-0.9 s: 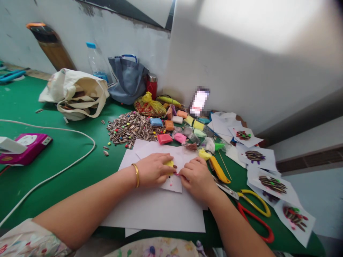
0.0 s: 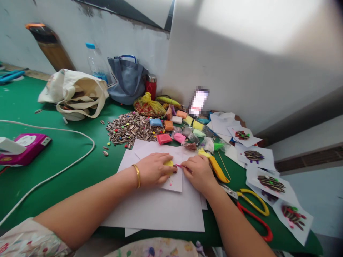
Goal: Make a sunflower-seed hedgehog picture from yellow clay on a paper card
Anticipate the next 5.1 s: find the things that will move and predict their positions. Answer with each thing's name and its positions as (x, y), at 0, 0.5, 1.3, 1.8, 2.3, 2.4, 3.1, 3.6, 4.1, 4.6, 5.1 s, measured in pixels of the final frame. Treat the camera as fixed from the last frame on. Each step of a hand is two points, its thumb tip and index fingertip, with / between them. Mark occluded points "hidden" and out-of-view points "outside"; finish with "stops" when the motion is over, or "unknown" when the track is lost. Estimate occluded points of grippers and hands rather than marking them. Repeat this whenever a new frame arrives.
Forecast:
pink sculpting tool: (181, 166) (177, 166) (184, 165) (186, 163) hidden hidden hidden hidden (185, 160) hidden hidden
left hand: (168, 177)/(178, 171) (170, 175)/(178, 170) (169, 175)/(178, 167) (169, 173)/(176, 161) (168, 170)/(175, 161) (168, 170)/(174, 161) (142, 134)/(142, 132) (142, 134)/(142, 135) (145, 131)/(146, 132) (174, 158)/(174, 160) (153, 140)/(154, 142)
right hand: (183, 166)/(181, 168) (181, 166)/(180, 168) (190, 166)/(185, 165) (192, 167)/(186, 161) (176, 183)/(171, 172) (177, 183)/(172, 173) (183, 172)/(179, 158) (180, 159)/(176, 148) (182, 158)/(178, 149) (173, 165)/(175, 162) (180, 160)/(176, 159)

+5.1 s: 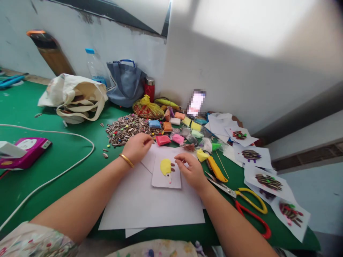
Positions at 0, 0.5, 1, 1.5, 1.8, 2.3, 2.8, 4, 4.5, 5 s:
left hand: (152, 142)/(153, 143) (140, 135)/(140, 136) (152, 141)/(153, 139) (154, 137)/(155, 135) (173, 159)/(173, 160) (164, 157)/(166, 158) stops
right hand: (178, 161)/(175, 159) (179, 160)/(175, 159) (178, 160)/(174, 159) (179, 159)/(175, 158) (173, 163)/(172, 159) (180, 164)/(177, 163) (178, 165)/(177, 167) (179, 165)/(178, 167) (179, 164)/(177, 166) (181, 171)/(179, 172)

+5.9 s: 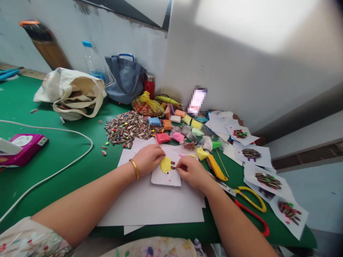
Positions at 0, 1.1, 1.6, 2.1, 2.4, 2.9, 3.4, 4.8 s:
paper card with yellow clay hedgehog: (167, 168) (166, 167) (162, 161) (162, 159) (162, 159) (163, 163) (163, 164) (167, 168)
sunflower seed: (173, 163) (173, 163) (169, 161) (167, 161) (166, 162) (165, 169) (165, 169) (169, 168)
left hand: (163, 157)/(165, 158) (167, 179)/(170, 158) (148, 173)/(160, 145) (150, 155)/(152, 149) (150, 151)/(150, 151) (153, 150)/(155, 152) (156, 151)/(157, 148) (160, 143)/(163, 138)
right hand: (180, 169)/(178, 170) (188, 158)/(182, 151) (182, 163)/(174, 161) (180, 163)/(176, 163) (180, 162)/(178, 165) (184, 159)/(182, 158) (184, 160)/(183, 160) (181, 157)/(176, 152)

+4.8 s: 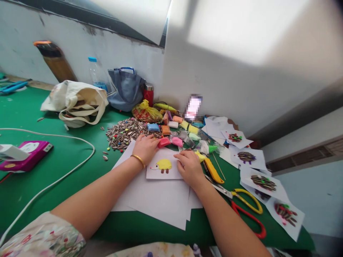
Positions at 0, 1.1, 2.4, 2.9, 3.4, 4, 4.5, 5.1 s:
red clay packet: (164, 142) (168, 158) (168, 155) (168, 154) (170, 156) (171, 157) (174, 164) (175, 165)
left hand: (159, 148)/(162, 143) (167, 155)/(163, 154) (171, 166)/(164, 169) (170, 164)/(166, 167) (171, 165)/(168, 170) (169, 161)/(167, 167) (169, 163)/(167, 169) (172, 161)/(167, 166)
right hand: (179, 161)/(174, 156) (165, 166)/(167, 149) (167, 168)/(171, 163) (172, 166)/(169, 168) (173, 167)/(172, 172) (174, 164)/(174, 155) (171, 173)/(170, 160) (169, 172)/(170, 161)

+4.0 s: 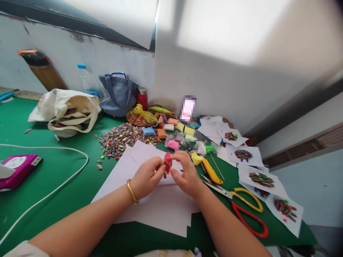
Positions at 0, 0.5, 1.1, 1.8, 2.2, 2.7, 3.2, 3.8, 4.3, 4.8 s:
red clay packet: (168, 162) (171, 169) (172, 171) (172, 166) (171, 168) (171, 168) (171, 168) (170, 156) (166, 154) (166, 154)
left hand: (165, 167)/(164, 173) (166, 168)/(164, 175) (169, 167)/(164, 172) (165, 166)/(167, 162) (167, 168)/(168, 167) (164, 163)/(165, 164) (166, 164)/(166, 166) (158, 153)/(160, 156) (162, 157)/(160, 159) (162, 158)/(162, 160)
right hand: (171, 170)/(170, 160) (168, 180)/(167, 165) (166, 178)/(167, 166) (165, 173)/(167, 158) (162, 177)/(164, 163) (163, 174)/(165, 160) (162, 175)/(163, 161) (170, 161)/(169, 150) (172, 161)/(169, 150) (174, 163)/(169, 153)

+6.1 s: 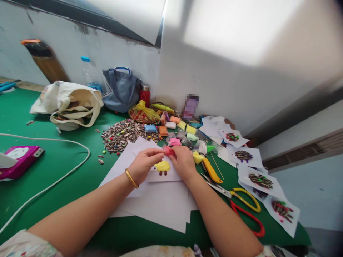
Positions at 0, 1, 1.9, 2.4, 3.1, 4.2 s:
left hand: (165, 155)/(165, 153) (162, 154)/(160, 154) (161, 151)/(157, 159) (167, 156)/(163, 163) (166, 154)/(170, 166) (169, 157)/(166, 163)
right hand: (170, 155)/(170, 151) (174, 163)/(171, 150) (176, 159)/(173, 148) (169, 165)/(168, 156) (172, 163)/(170, 163) (173, 162)/(172, 162)

